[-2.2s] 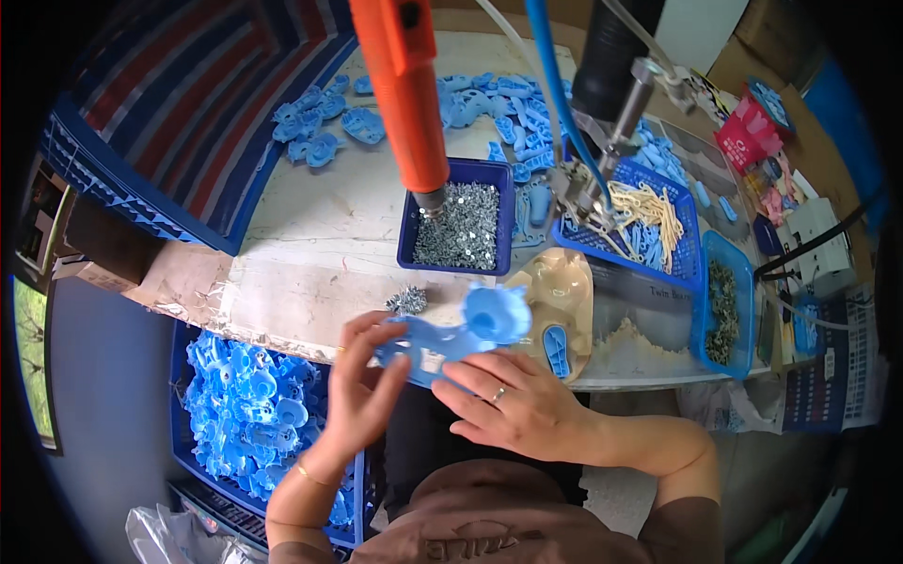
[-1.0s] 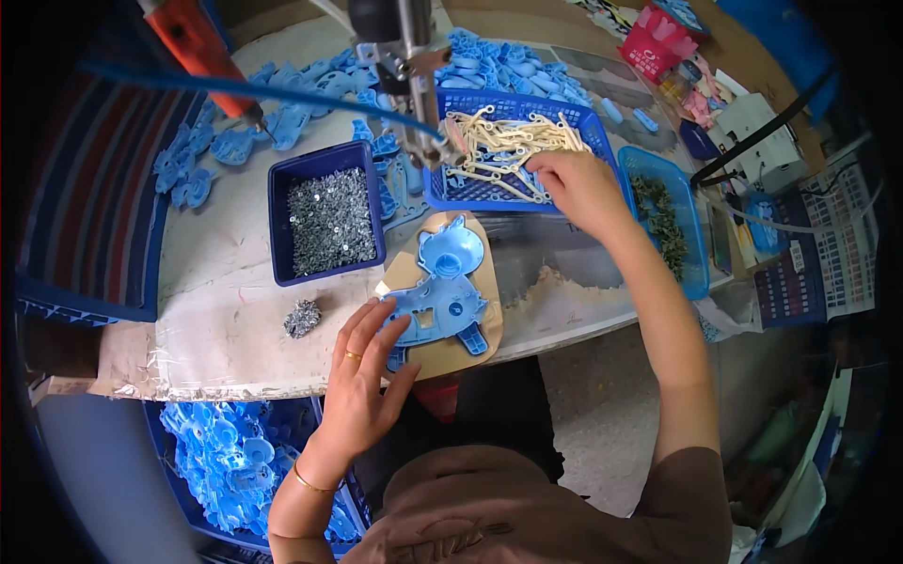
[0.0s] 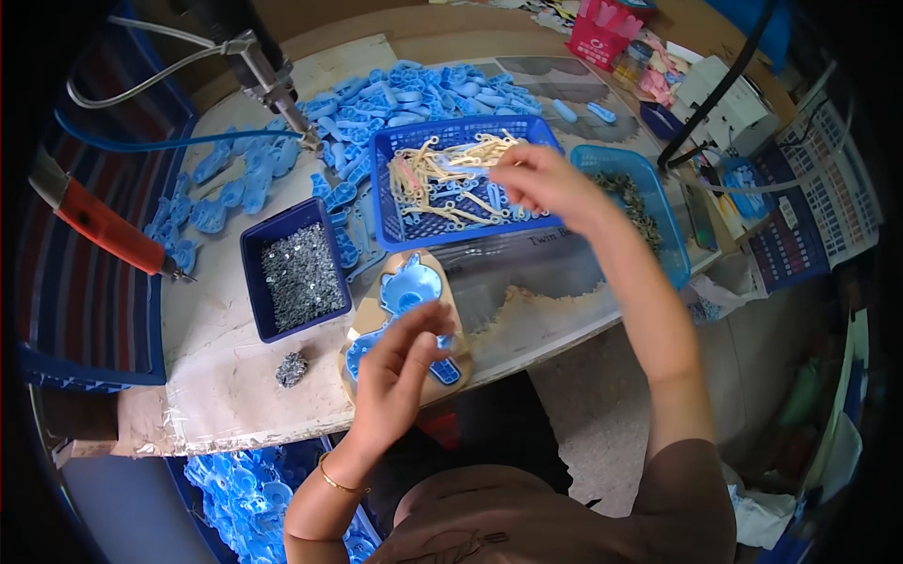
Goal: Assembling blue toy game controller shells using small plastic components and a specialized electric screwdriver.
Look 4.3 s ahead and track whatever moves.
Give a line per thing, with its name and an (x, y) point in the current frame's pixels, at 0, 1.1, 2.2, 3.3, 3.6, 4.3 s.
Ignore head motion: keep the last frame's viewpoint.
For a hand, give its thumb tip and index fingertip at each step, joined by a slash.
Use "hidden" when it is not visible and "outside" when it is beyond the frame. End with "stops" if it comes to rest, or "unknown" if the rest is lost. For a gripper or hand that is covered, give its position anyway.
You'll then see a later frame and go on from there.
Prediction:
thin blue link with eyelet: (477, 172) (426, 323) (438, 331) (408, 340) stops
small dark metal spring: hidden hidden (444, 340) (425, 341) stops
left hand: (430, 336)/(438, 306) (416, 336)/(441, 323) (437, 349)/(418, 344) (384, 363)/(364, 333) (383, 364)/(367, 340) (385, 361)/(379, 355)
right hand: (488, 175)/(495, 183) (628, 197)/(623, 187) (438, 331)/(431, 327) (425, 328)/(423, 315) (425, 332)/(423, 318) (429, 334)/(424, 324)

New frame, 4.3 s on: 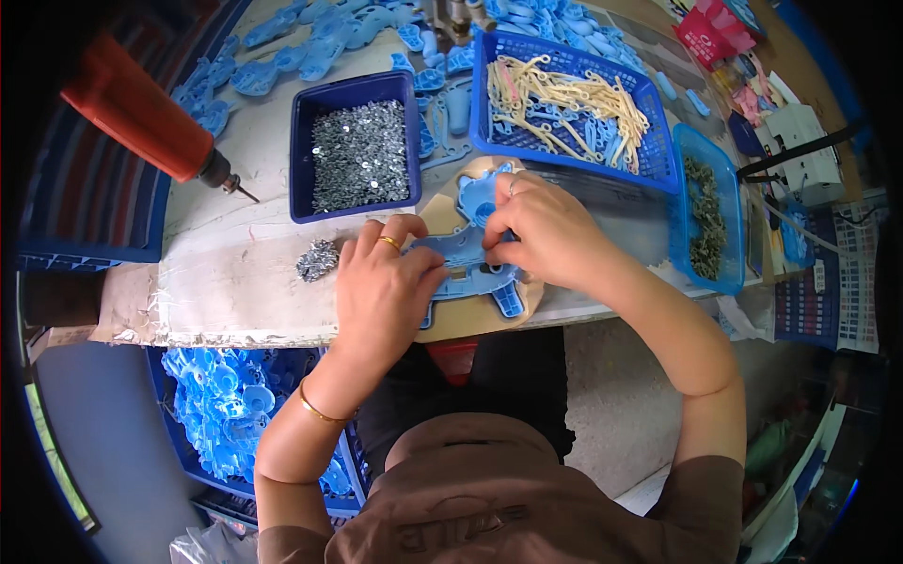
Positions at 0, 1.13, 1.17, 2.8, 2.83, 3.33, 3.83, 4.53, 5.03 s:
blue animal-shaped shell half: (467, 254) (482, 246) (482, 246) (454, 269) (455, 269) (456, 265) (479, 249) (484, 235) (503, 246)
orange electric screwdriver: (138, 113) (317, 29) (329, 27) (426, 110) (424, 112) (432, 113) (148, 83) stops
black auto-feed screwdriver: (454, 17) (454, 17) (454, 17) (454, 17) (454, 17) (454, 17) (454, 17) (605, 94) (658, 66)
blue plastic leg piece: (509, 302) (509, 302) (509, 302) (509, 302) (509, 302) (509, 302) (509, 302) (509, 302) (534, 316)
left hand: (437, 276)/(432, 267) (378, 180)/(362, 182) (379, 179)/(363, 182) (452, 297)/(418, 226) (451, 296)/(418, 227) (450, 289)/(419, 230) (456, 312)/(434, 254) (484, 301)/(483, 272) (492, 320)/(495, 299)
right hand: (496, 259)/(494, 246) (252, 53)/(275, 15) (263, 51)/(288, 21) (370, 195)/(363, 160) (370, 196)/(362, 161) (372, 200)/(373, 167) unknown

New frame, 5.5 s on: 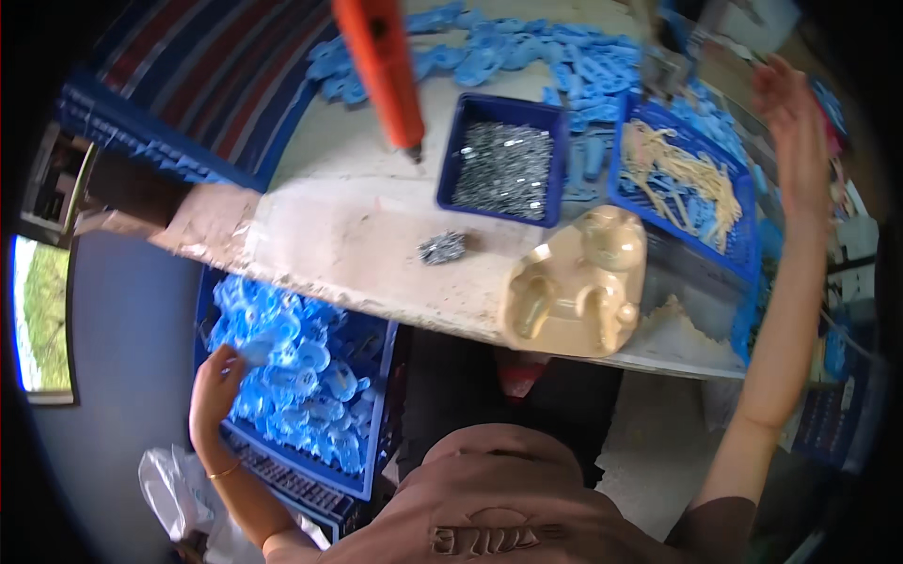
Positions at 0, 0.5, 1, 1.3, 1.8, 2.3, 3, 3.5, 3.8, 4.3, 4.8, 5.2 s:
blue animal-shaped shell half: (427, 59) (427, 59) (427, 59) (427, 59) (427, 59) (427, 59) (427, 59) (427, 59) (427, 59) (411, 60) (364, 164) (551, 270)
blue plastic leg piece: hidden hidden (694, 108) (725, 172) (663, 276) (570, 270) (607, 312) (602, 310) (604, 333) stops
blue plastic leg piece: (790, 206) (790, 206) (790, 206) (790, 206) (790, 206) (786, 213) (778, 212) (714, 241) (546, 307) (530, 314) (539, 314) (539, 314)
left hand: (242, 359)/(241, 356) (290, 332)/(295, 322) (538, 398)/(557, 370) (620, 373)/(648, 347) (612, 334)/(639, 298) (530, 328)/(550, 291) (566, 367)/(588, 337) (577, 358)/(597, 329) (514, 365)/(538, 352) (408, 93)/(413, 73) (380, 214)/(389, 188) (536, 346)/(573, 317)
right hand: (795, 84)/(772, 61) (733, 142)/(730, 142) (685, 120)/(695, 124) (723, 190)/(720, 166) (760, 182)/(760, 167) (775, 230)/(781, 211) (776, 219)/(775, 203) (718, 244)/(711, 215) (551, 297)/(568, 293) (543, 302)/(553, 276) (590, 296)/(587, 285) (665, 283)/(659, 273)

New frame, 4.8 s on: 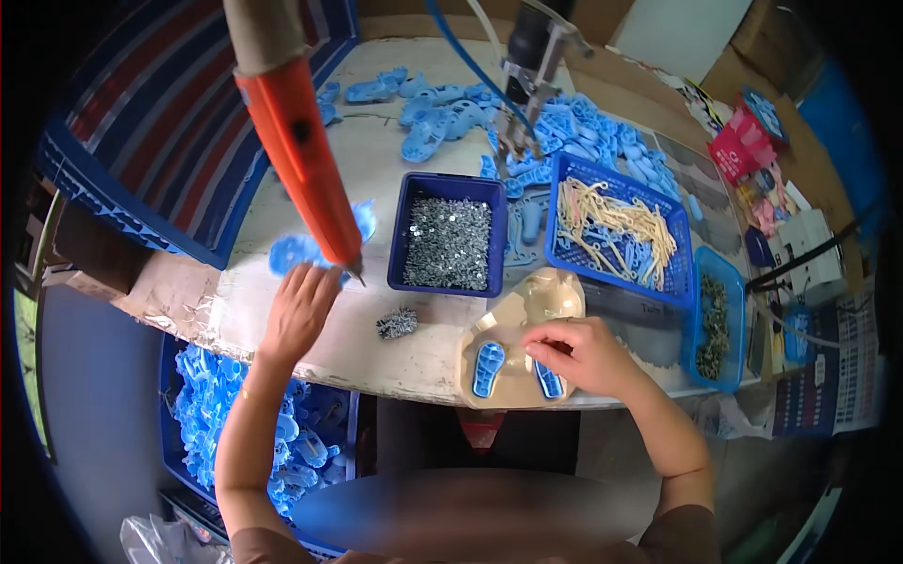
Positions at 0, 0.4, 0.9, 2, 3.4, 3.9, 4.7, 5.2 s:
blue animal-shaped shell half: (316, 247) (493, 337) (527, 336) (530, 338) (533, 330) stops
thin blue link with eyelet: hidden hidden hidden hidden (576, 362) (561, 375) (560, 385) (562, 384)
left hand: (333, 293)/(340, 268) (488, 402)/(517, 373) (479, 388)/(476, 333) (472, 390)/(480, 344) (574, 390)/(585, 335) (546, 387)/(552, 377) (546, 395)/(552, 386) (556, 387)/(556, 381)
right hand: (531, 352)/(528, 342) (597, 331)/(591, 323) (534, 384)/(517, 363) (641, 251)/(636, 248) (589, 377)/(585, 363) (701, 301)/(702, 287) stops

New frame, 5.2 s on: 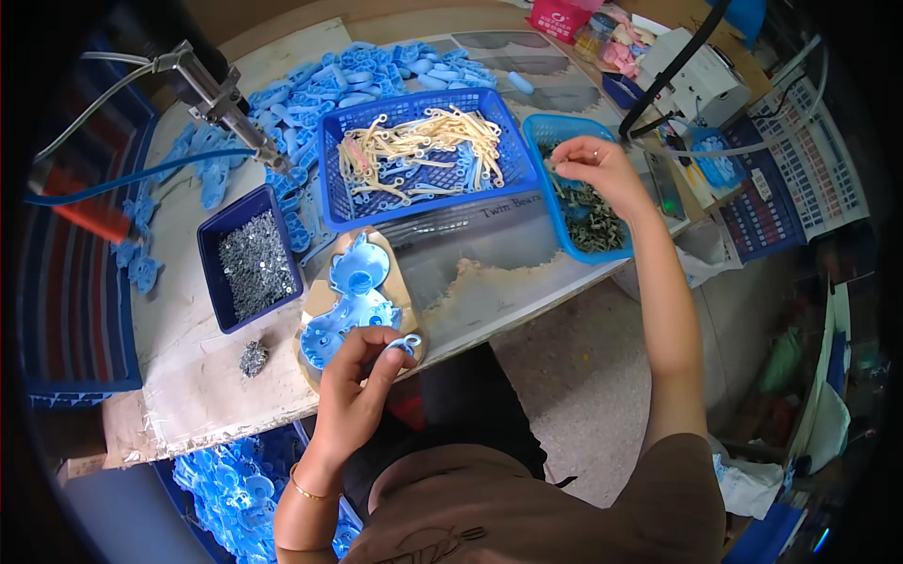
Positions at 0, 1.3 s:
thin blue link with eyelet: (404, 344) (367, 327)
small dark metal spring: (550, 164) (390, 320)
left hand: (396, 351)/(399, 344) (361, 352)/(340, 314)
right hand: (558, 170)/(554, 161) (390, 322)/(381, 288)

